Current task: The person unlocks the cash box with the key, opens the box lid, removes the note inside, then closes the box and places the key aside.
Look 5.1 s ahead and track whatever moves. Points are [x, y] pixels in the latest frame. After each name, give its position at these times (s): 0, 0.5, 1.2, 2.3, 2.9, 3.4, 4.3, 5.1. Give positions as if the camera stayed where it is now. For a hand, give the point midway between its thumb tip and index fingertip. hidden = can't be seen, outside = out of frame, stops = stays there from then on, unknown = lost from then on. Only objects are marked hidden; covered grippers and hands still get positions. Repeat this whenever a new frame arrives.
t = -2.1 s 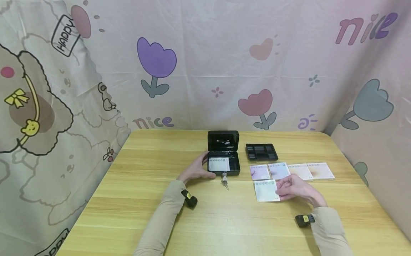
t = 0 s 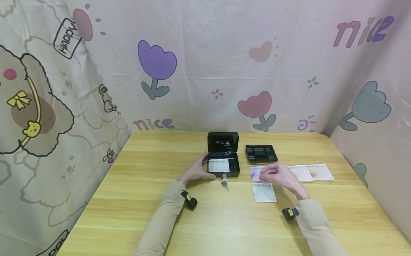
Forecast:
right hand: [258, 178] [244, 168] [229, 164] [223, 166] [223, 164] [223, 163] [221, 161] [219, 162]

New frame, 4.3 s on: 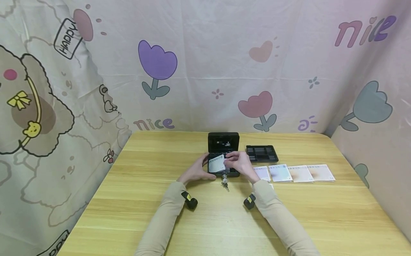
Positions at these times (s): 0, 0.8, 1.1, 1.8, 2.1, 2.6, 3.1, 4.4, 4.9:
pale green banknote: [217, 164] [217, 164] [217, 163] [224, 162] [230, 162] [246, 166] [265, 175] [289, 191] [288, 195]
right hand: [221, 161] [219, 162] [220, 162] [229, 161] [236, 162] [253, 167] [272, 176] [297, 193] [296, 194]

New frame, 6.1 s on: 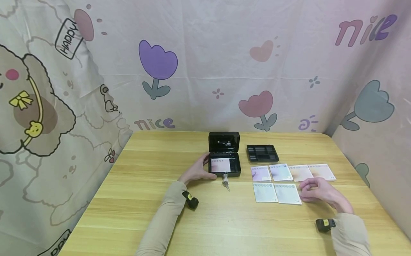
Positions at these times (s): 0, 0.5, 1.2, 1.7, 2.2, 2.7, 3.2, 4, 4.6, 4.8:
right hand: [299, 195] [299, 192] [291, 180] [281, 173] [263, 171] [243, 168] [233, 163] [225, 163] stops

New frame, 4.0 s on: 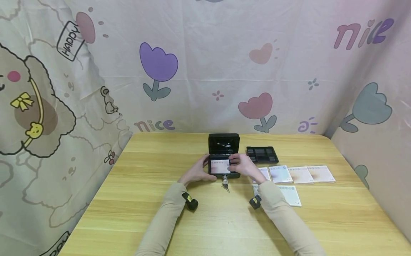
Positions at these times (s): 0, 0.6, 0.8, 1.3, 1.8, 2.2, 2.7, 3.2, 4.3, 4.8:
pink banknote: [221, 166] [221, 166] [219, 166] [219, 165] [219, 165] [219, 165] [219, 165] [221, 162] [253, 166] [277, 170]
right hand: [224, 164] [223, 166] [223, 166] [223, 164] [223, 162] [222, 160] [222, 160] [225, 159] [260, 166] [284, 171]

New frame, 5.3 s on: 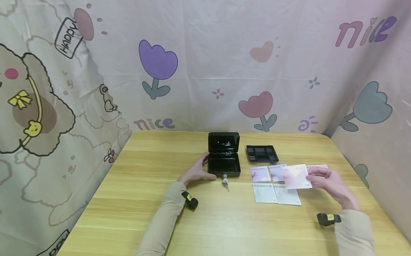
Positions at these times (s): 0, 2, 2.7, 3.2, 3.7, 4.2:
pink banknote: [297, 176] hidden [311, 195] [315, 194] stops

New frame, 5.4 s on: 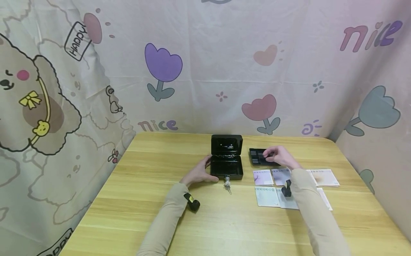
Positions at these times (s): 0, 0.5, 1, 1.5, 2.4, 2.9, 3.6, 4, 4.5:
black coin tray: [265, 157] [264, 157] [265, 157] [265, 155] [256, 157] [243, 160] [229, 163] [226, 165] [227, 166]
right hand: [263, 159] [261, 160] [261, 160] [260, 158] [251, 160] [239, 163] [224, 165] [221, 166] [221, 168]

